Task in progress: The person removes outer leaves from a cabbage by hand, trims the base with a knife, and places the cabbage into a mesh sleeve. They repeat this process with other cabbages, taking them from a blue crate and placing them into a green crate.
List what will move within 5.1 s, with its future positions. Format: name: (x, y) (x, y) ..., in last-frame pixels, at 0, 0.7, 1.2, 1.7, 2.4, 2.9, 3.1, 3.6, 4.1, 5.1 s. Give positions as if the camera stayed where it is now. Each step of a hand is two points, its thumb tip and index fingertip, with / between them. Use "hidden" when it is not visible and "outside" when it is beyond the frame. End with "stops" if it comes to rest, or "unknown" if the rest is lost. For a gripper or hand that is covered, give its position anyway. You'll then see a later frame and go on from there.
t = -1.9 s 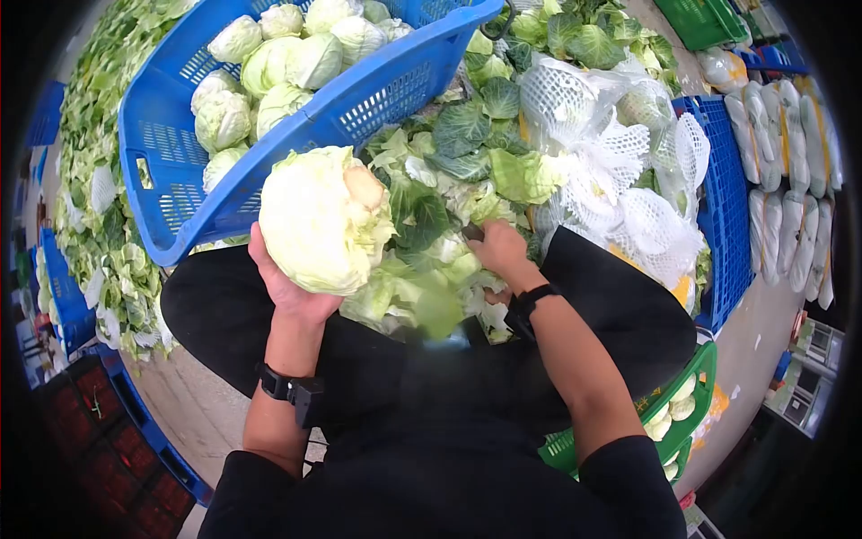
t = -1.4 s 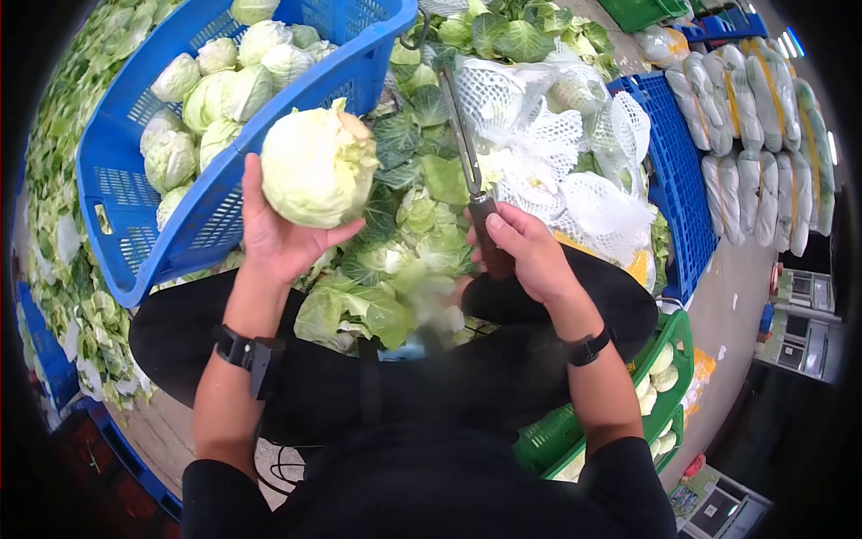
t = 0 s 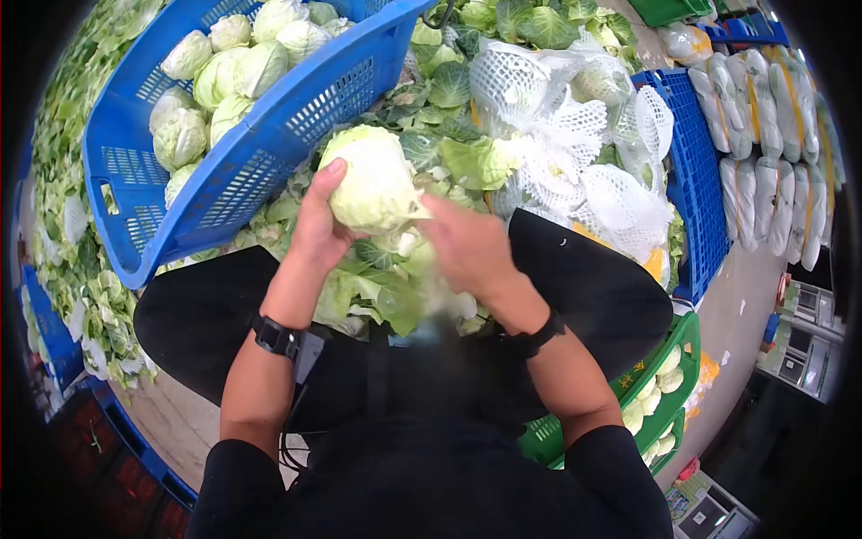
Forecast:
pale trimmed cabbage: (369, 179) (417, 254) (437, 211) (422, 213) (401, 198) (413, 209) (410, 210) (386, 202) (324, 185) (596, 519)
left hand: (338, 161)/(366, 156) (408, 239)/(435, 214) (375, 169)/(394, 163) (374, 174)/(416, 189) (345, 164)/(404, 168) (370, 182)/(415, 180) (369, 193)/(407, 182) (323, 190)/(377, 161) (312, 165)/(367, 155) (601, 276)/(602, 270)
right hand: (415, 231)/(424, 183) (466, 184)/(454, 182) (465, 180)/(449, 165) (482, 176)/(456, 163) (453, 211)/(460, 198) (487, 174)/(474, 179) (480, 179)/(466, 169) (525, 159)/(494, 151) (432, 252)/(461, 178) (605, 532)/(597, 521)

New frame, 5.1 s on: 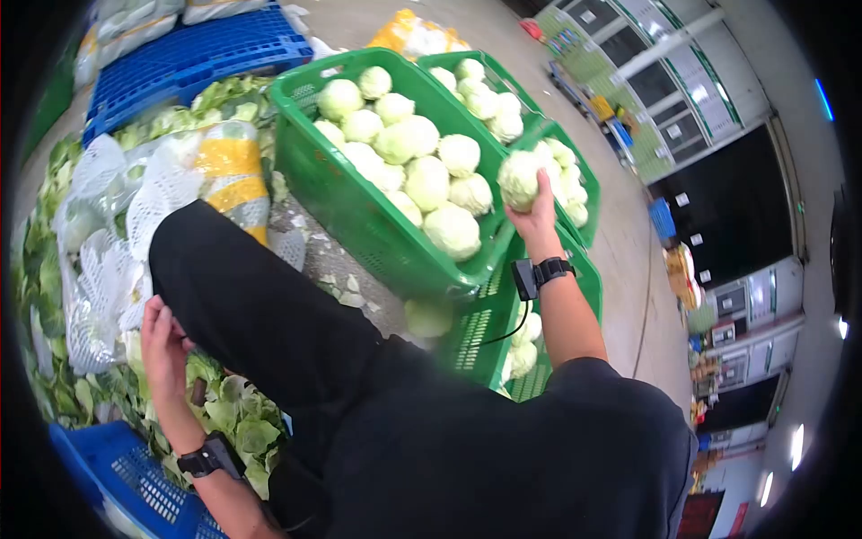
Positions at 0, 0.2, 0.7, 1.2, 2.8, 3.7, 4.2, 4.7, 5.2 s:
pale trimmed cabbage: (523, 179) (565, 266) hidden hidden hidden hidden hidden hidden hidden
green leafy cabbage: hidden hidden hidden (54, 331) (73, 291) (116, 234) (113, 172) hidden outside
white foam mesh sleeve: (93, 337) (93, 337) (93, 337) (93, 337) (102, 281) (86, 272) (105, 276) stops
clear plastic bag with yellow tape: (155, 222) (155, 222) (155, 222) (153, 242) (137, 243) (129, 251) stops
left hand: (163, 307)/(165, 295) (170, 304)/(172, 294) (183, 311)/(169, 311) (91, 291)/(95, 274) (76, 297)/(70, 292) (69, 278)/(75, 268) (94, 299)/(77, 289) unknown
right hand: (542, 169)/(529, 173) (580, 253)/(570, 259) (499, 117)/(492, 119) (77, 241)/(80, 245) (109, 264)/(113, 276) (160, 215)/(143, 228) (173, 139)/(151, 154) (60, 392)/(51, 367) (107, 405)/(117, 397)

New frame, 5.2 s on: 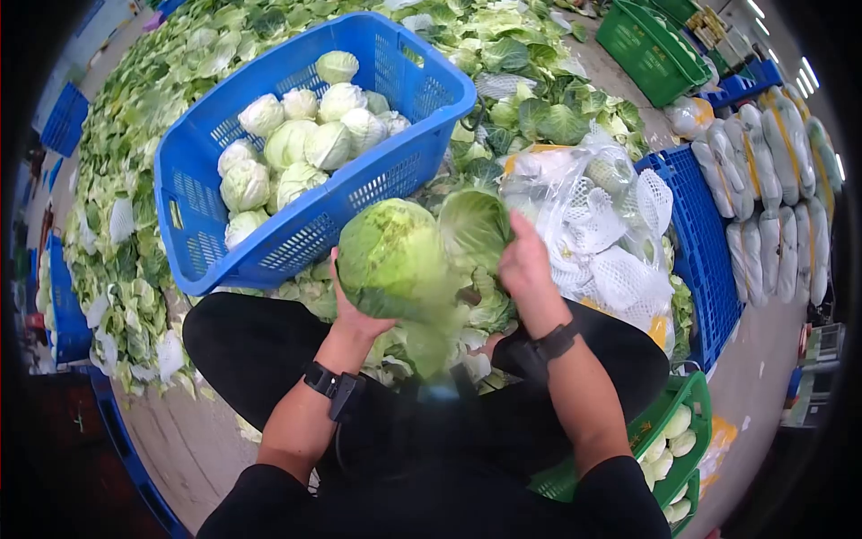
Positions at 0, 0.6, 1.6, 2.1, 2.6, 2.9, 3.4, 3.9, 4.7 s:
green leafy cabbage: (393, 259) (437, 241) (431, 266) (438, 264) (449, 262) (435, 263) (423, 254) (425, 248) (447, 270)
left hand: (338, 245)/(396, 230) (395, 227)/(429, 221) (370, 228)/(426, 229) (397, 240)/(432, 234) (390, 236)/(434, 230) (394, 240)/(429, 242) (368, 234)/(409, 219) (391, 235)/(409, 217) (413, 236)/(441, 241)
right hand: (512, 213)/(499, 215) (469, 283)/(476, 262) (450, 296)/(471, 234) (482, 282)/(481, 266) (467, 285)/(465, 241) (440, 344)/(418, 331) (479, 274)/(483, 241) (456, 299)/(460, 248) (504, 245)/(505, 246)

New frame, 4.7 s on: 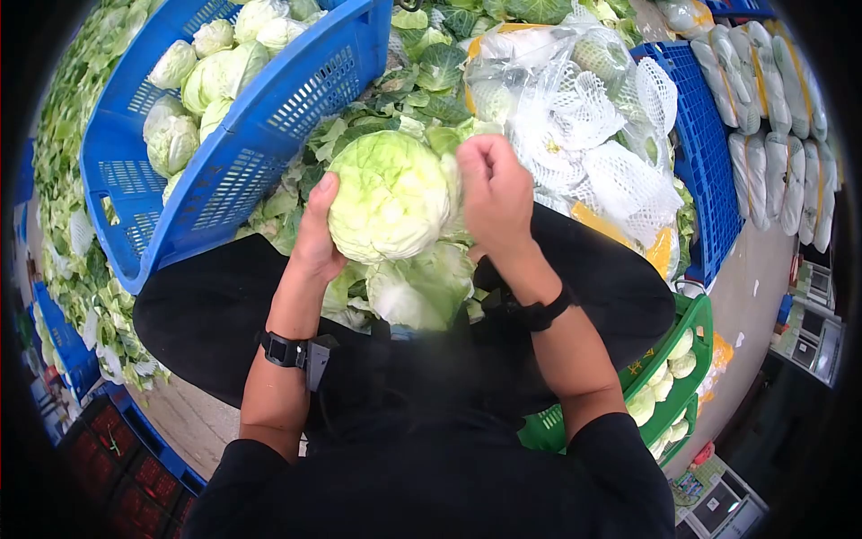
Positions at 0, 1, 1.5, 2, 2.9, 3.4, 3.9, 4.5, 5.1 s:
green leafy cabbage: (388, 195) (399, 235) (388, 223) (386, 197) (384, 201) (362, 192) (274, 183) (410, 224) (396, 197)
left hand: (327, 162)/(379, 156) (343, 167)/(409, 186) (318, 165)/(384, 169) (364, 195)/(362, 153) (401, 263)/(344, 150) (353, 249)/(302, 135) (312, 195)/(267, 150) (382, 229)/(371, 159) (392, 233)/(349, 146)
right hand: (463, 152)/(466, 152) (431, 222)/(443, 201) (478, 137)/(467, 141) (443, 159)/(454, 172) (422, 163)/(422, 149) (450, 149)/(463, 140) (435, 165)/(429, 131) (428, 192)/(424, 193) (438, 187)/(446, 170)

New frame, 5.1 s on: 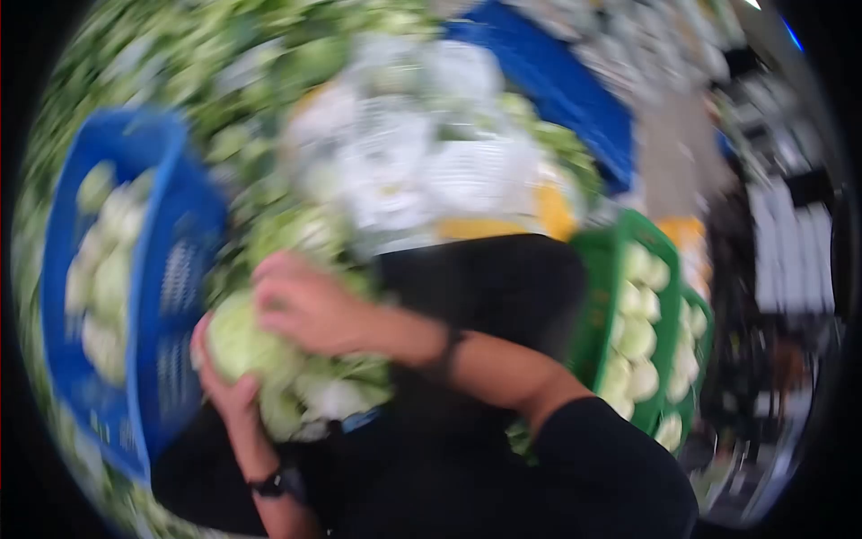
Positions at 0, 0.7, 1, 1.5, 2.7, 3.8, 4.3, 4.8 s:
green leafy cabbage: (252, 340) (231, 352) (257, 347) (216, 334) (211, 336) (221, 337) (222, 337) (229, 340)
left hand: (253, 375)/(208, 314) (254, 382)/(196, 321) (212, 336)/(250, 307) (166, 368)/(195, 310) (165, 372)/(187, 320) (186, 363)/(190, 314) (177, 357)/(199, 311) (188, 354)/(202, 328)
right hand: (265, 322)/(265, 303) (255, 342)/(238, 290) (262, 319)/(248, 303) (272, 369)/(240, 344) (260, 389)/(234, 325) (259, 369)/(251, 308) (262, 369)/(265, 333) (265, 381)/(269, 342)

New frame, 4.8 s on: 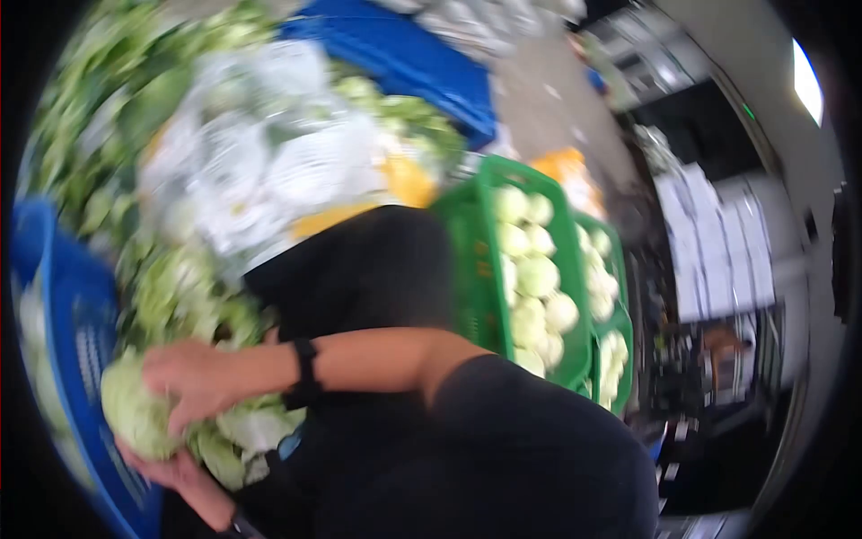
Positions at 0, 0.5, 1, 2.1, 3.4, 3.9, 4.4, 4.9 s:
green leafy cabbage: (143, 404) (141, 396) (142, 405) (134, 405) (150, 412) (172, 417) (162, 393) (152, 402)
left hand: (120, 434)/(122, 403) (110, 422)/(115, 387) (112, 438)/(113, 396) (106, 432)/(113, 378) (110, 426)/(131, 375) (140, 434)/(142, 384) (136, 424)/(134, 375) (113, 429)/(132, 375)
right hand: (183, 432)/(170, 392) (181, 429)/(163, 380) (190, 443)/(193, 435) (175, 430)/(147, 386) (172, 423)/(120, 379) (140, 321)/(135, 307) (150, 340)/(147, 339) (151, 355)/(148, 350)

